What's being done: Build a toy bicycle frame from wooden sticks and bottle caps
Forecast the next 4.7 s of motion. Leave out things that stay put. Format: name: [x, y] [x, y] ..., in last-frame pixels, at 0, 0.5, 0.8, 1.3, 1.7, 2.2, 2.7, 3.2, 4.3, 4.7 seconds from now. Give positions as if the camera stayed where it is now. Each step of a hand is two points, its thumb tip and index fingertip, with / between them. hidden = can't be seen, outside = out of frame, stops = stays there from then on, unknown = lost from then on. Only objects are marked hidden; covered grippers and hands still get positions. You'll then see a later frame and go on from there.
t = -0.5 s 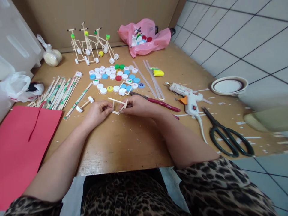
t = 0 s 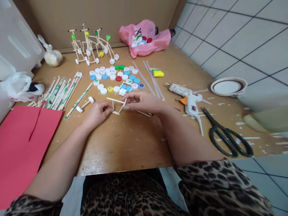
T-shaped stick handlebar with red tips: [115, 112] [115, 112] [114, 112] [115, 112] [113, 111] [112, 112] [112, 111] [113, 104] [111, 96] [116, 90]
two-pronged wooden stick frame: [118, 104] [118, 105] [117, 105] [118, 106] [119, 105] [121, 96] [128, 91] [122, 100] [119, 92] [120, 91]
left hand: [112, 110]/[112, 112] [111, 110]/[111, 112] [111, 110]/[112, 112] [112, 110]/[112, 113] [109, 111]/[111, 109] [107, 114]/[106, 113] [107, 111]/[105, 113] [111, 103]/[107, 102] [108, 96]/[103, 95] [112, 98]/[108, 95]
right hand: [121, 110]/[119, 105] [118, 111]/[119, 108] [119, 110]/[120, 107] [119, 112]/[119, 108] [119, 112]/[118, 109] [122, 98]/[122, 97] [128, 89]/[128, 89] [119, 100]/[121, 101] [112, 106]/[118, 110] [115, 99]/[118, 105]

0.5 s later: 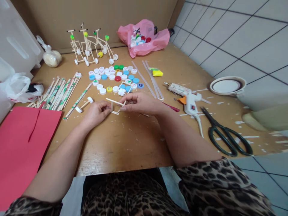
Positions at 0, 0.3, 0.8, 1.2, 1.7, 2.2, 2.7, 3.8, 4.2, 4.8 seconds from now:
T-shaped stick handlebar with red tips: [114, 112] [114, 112] [114, 112] [112, 112] [112, 112] [111, 111] [112, 104] [110, 96] [115, 90] [107, 104]
two-pronged wooden stick frame: [117, 105] [116, 105] [117, 106] [118, 105] [120, 96] [127, 91] [122, 100] [118, 92] [118, 91] [121, 96]
left hand: [110, 110]/[110, 112] [110, 110]/[111, 112] [111, 110]/[111, 113] [108, 111]/[110, 109] [107, 114]/[105, 113] [106, 111]/[104, 113] [110, 103]/[106, 102] [107, 96]/[102, 95] [111, 98]/[107, 95] [111, 103]/[109, 102]
right hand: [117, 111]/[118, 108] [118, 110]/[119, 107] [118, 112]/[118, 108] [118, 112]/[117, 109] [121, 98]/[121, 97] [127, 89]/[127, 89] [118, 100]/[120, 101] [111, 106]/[117, 110] [114, 99]/[117, 105] [109, 113]/[112, 118]

